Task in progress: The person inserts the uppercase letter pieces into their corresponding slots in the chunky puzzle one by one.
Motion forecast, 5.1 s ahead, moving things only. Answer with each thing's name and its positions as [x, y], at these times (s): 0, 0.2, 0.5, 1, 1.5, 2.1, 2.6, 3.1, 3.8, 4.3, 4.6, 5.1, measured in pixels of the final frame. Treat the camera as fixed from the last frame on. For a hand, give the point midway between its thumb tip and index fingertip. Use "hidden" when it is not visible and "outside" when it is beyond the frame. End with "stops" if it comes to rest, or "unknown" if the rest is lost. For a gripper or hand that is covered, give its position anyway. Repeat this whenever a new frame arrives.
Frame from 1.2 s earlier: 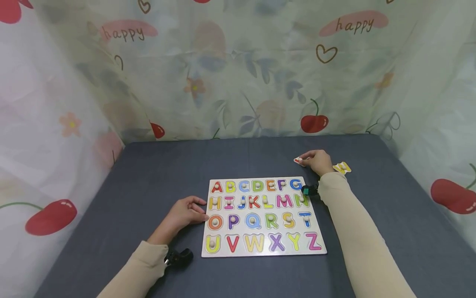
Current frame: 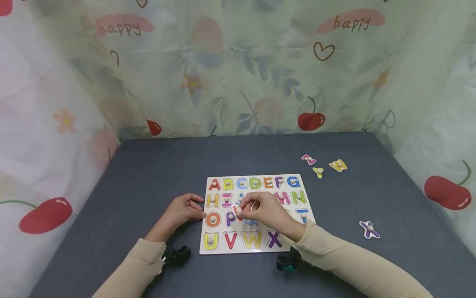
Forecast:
red letter V piece: [237, 212] [231, 231] [229, 240] stops
yellow-orange letter W piece: [338, 166] [338, 166] [338, 166] [338, 166] [338, 166] [338, 166] [338, 166] [338, 166] [336, 166] [332, 162] [315, 162] [275, 189]
right hand: [239, 211] [232, 228] [230, 236] [230, 236] [229, 236] [261, 197] [312, 168] [336, 152] [334, 164] [331, 161] [315, 160] [278, 190]

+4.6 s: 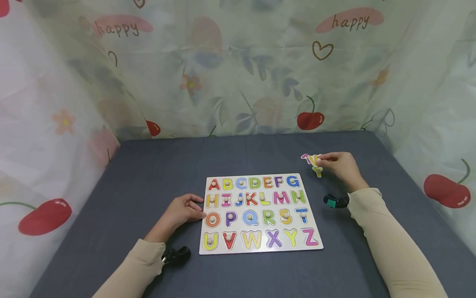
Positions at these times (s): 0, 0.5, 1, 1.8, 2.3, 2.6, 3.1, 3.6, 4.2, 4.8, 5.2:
yellow-orange letter W piece: [315, 161] [275, 189] [249, 235] [250, 239] stops
right hand: [314, 160] [277, 190] [251, 232] [251, 238] [251, 238] [252, 228] [281, 183] [307, 159] [326, 180] [367, 215] [368, 224]

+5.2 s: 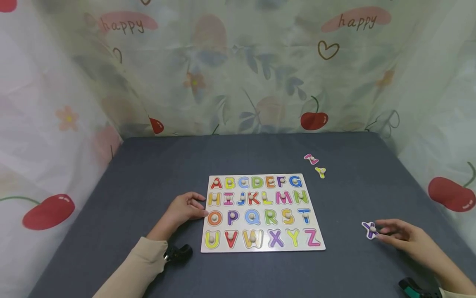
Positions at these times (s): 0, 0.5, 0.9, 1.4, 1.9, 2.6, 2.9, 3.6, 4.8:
purple letter X piece: [371, 230] [370, 230] [350, 218] [292, 220] [276, 238] stops
right hand: [370, 226] [366, 228] [346, 218] [293, 218] [278, 234] [276, 235] [276, 235] [275, 235] [316, 168]

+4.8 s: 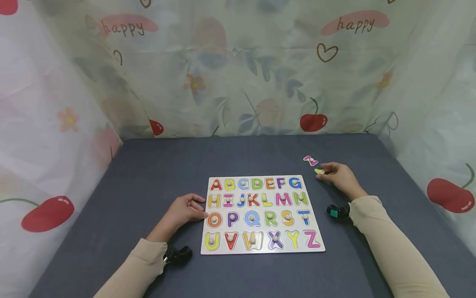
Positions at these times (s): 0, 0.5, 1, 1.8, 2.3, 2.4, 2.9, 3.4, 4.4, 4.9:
yellow-green letter Y piece: [319, 172] [319, 174] [311, 177] [293, 239] stops
right hand: [315, 170] [317, 173] [310, 179] [292, 235] [292, 237] [291, 237] [289, 236] [299, 180] [309, 158] [309, 161]

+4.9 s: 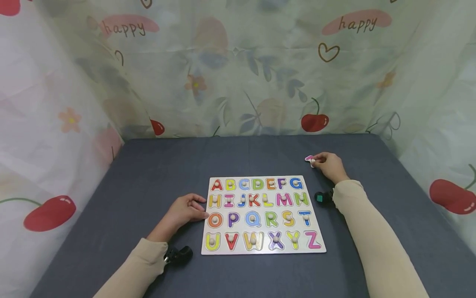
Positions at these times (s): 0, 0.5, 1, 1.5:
pink letter Z piece: [311, 161] [307, 173] [308, 213] [312, 239]
right hand: [310, 161] [308, 173] [306, 211] [309, 237]

